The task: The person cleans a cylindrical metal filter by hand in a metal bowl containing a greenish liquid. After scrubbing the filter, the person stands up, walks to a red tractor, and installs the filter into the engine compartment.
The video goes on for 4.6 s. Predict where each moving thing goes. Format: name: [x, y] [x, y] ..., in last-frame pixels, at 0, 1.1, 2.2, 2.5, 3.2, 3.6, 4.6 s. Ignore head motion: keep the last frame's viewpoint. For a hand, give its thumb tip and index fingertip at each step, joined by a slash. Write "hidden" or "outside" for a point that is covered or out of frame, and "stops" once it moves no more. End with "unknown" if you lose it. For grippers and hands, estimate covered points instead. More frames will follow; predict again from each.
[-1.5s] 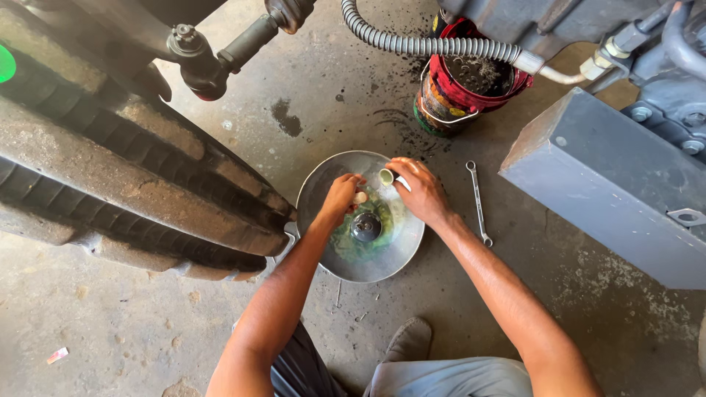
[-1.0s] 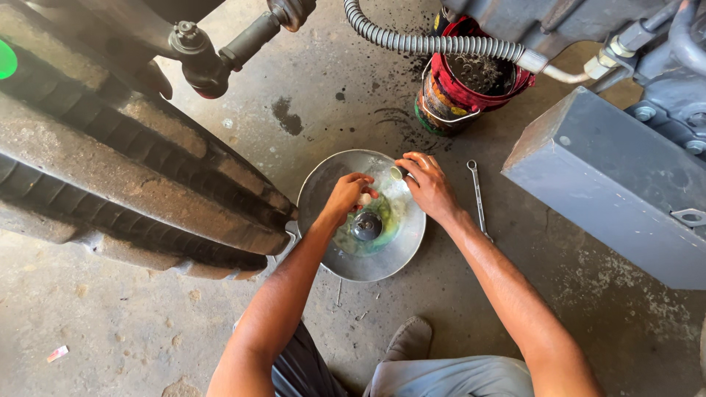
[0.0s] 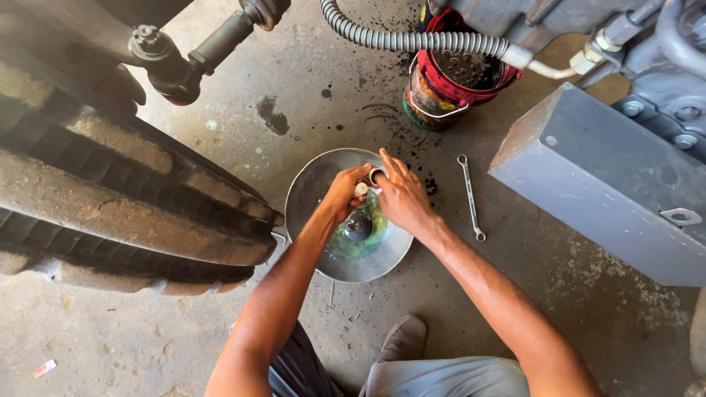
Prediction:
small translucent cup: [376, 178] [369, 172] [465, 86] [413, 148] [373, 189] hidden hidden
small white strainer: [361, 190] [356, 184] [366, 205] [366, 207] hidden hidden hidden
cylindrical metal filter housing: [356, 226] [356, 226] [356, 226] [356, 226] [356, 226] [356, 226] [383, 189]
left hand: [367, 164]/[374, 174] [358, 161]/[368, 170] [370, 181]/[377, 186] [372, 184]/[377, 189] [378, 196]/[364, 187] [348, 197]/[333, 199] [354, 188]/[362, 185]
right hand: [386, 192]/[381, 181] [387, 185]/[376, 172] [472, 74]/[463, 88] [409, 158]/[407, 154] [373, 185]/[377, 191] [379, 237]/[383, 215] [378, 195]/[404, 168]

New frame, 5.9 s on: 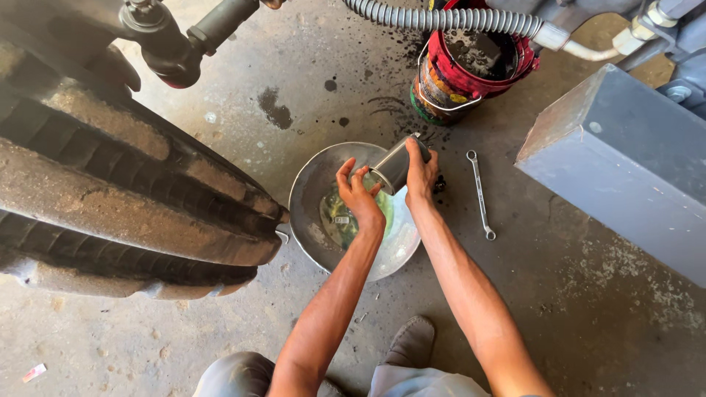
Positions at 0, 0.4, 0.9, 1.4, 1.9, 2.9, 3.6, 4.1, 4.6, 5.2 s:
cylindrical metal filter housing: [398, 164] [395, 162] [410, 184] [360, 242] [352, 257] [352, 257] [352, 257] [352, 257] [356, 251] [323, 239]
pleated brown filter element: hidden [372, 185] [347, 191] [351, 193] [354, 198] [353, 205] [438, 193] hidden hidden hidden
left hand: [358, 174]/[353, 162] [355, 171]/[356, 166] [318, 190]/[321, 189] [327, 183]/[334, 178] [332, 181]/[333, 175] [315, 190]/[329, 186] [325, 185]/[338, 183] [373, 212]/[370, 207] [380, 245]/[365, 217] [312, 211]/[333, 208]
right hand: [411, 141]/[416, 147] [406, 137]/[410, 142] [410, 173]/[434, 157] [355, 251]/[375, 217] [370, 224]/[387, 199] [356, 224]/[367, 193] [454, 202]/[452, 196] [338, 173]/[331, 168] [398, 243]/[397, 236] [374, 219]/[370, 219]

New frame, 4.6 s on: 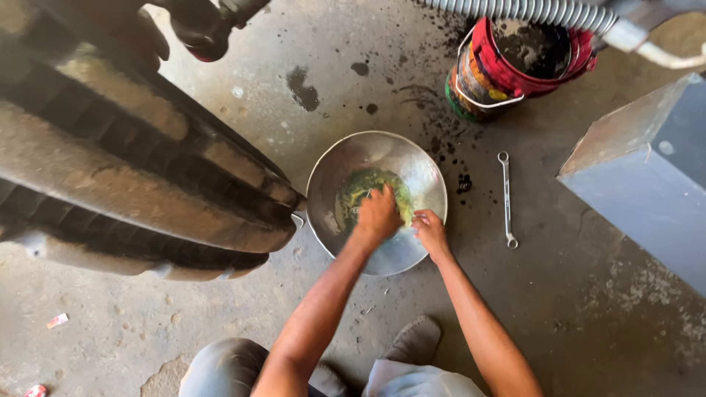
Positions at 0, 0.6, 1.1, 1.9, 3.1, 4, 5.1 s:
cylindrical metal filter housing: [382, 216] [351, 200] [348, 199] [358, 203] [373, 189] [356, 193] [378, 190]
left hand: [398, 218]/[385, 190] [332, 178]/[354, 177] [333, 189]/[352, 190] [339, 193]/[357, 194] [356, 175]/[354, 175] [328, 187]/[349, 186] [359, 174]/[370, 181]
right hand: [415, 219]/[414, 212] [396, 191]/[391, 190] [386, 186]/[378, 192] [397, 185]/[387, 189] [397, 202]/[389, 187] [389, 206]/[383, 207] [395, 190]/[390, 172]

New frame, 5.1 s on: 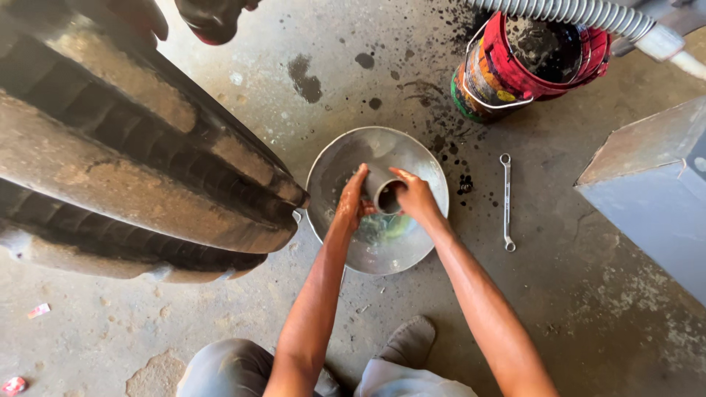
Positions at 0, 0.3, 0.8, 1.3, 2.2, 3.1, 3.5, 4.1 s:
cylindrical metal filter housing: [385, 191] [414, 180] [396, 180] [396, 172] [396, 176] [352, 159] [366, 178] [363, 196]
left hand: [361, 167]/[373, 174] [359, 169]/[358, 171] [361, 172]/[360, 175] [359, 175]/[361, 174] [358, 175]/[361, 174] [373, 160]/[320, 135] [340, 165]/[335, 161] [342, 178]/[361, 178]
right hand: [399, 185]/[394, 166] [419, 177]/[420, 164] [407, 180]/[403, 161] [406, 166]/[404, 147] [410, 175]/[407, 164] [409, 200]/[406, 195] [395, 205]/[395, 201] [371, 199]/[359, 191]

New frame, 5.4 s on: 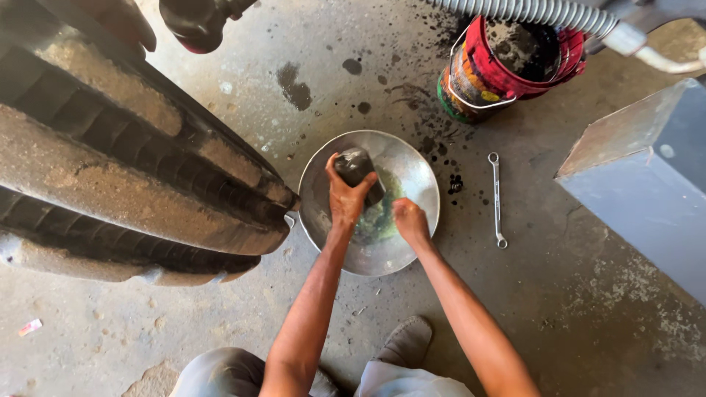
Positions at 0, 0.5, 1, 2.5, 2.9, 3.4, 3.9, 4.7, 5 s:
cylindrical metal filter housing: [359, 174] [359, 182] [374, 188] [378, 186] [374, 180] [359, 160] [348, 185] [371, 185] [379, 189]
left hand: [376, 175]/[335, 153] [330, 171]/[352, 169] [357, 170]/[379, 181] [363, 167]/[362, 177] [363, 165]/[354, 171] [379, 170]/[341, 143] [323, 174]/[344, 175] [345, 171]/[367, 175] [358, 165]/[373, 181]
right hand: [398, 206]/[396, 201] [384, 194]/[377, 194] [366, 203]/[361, 202] [377, 206]/[372, 203] [383, 212]/[376, 208] [399, 215]/[402, 203] [385, 186]/[376, 185] [372, 200]/[370, 200] [368, 195]/[365, 196]

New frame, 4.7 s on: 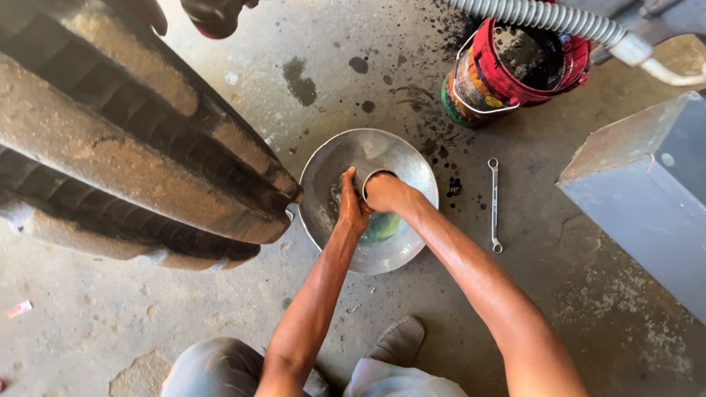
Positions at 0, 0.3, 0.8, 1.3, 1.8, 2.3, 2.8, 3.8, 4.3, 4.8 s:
cylindrical metal filter housing: [375, 184] [383, 188] [377, 175] [344, 173] [357, 189] [352, 191] [366, 190] [383, 176] [383, 175] [367, 185]
left hand: [350, 169]/[370, 174] [362, 164]/[376, 181] [357, 163]/[370, 159] [350, 166]/[323, 159] [329, 171]/[345, 177] [332, 178]/[351, 181] [343, 177]/[365, 183] [347, 176]/[351, 177] [348, 175]/[352, 176] [345, 168]/[358, 173]
right hand: [376, 199]/[373, 199] [372, 194]/[369, 195] [376, 190]/[367, 176] [402, 205]/[395, 205] [382, 207]/[375, 206] [355, 177]/[352, 176] [382, 183]/[374, 167] [397, 171]/[397, 154] [399, 171]/[397, 158] [379, 178]/[373, 161]

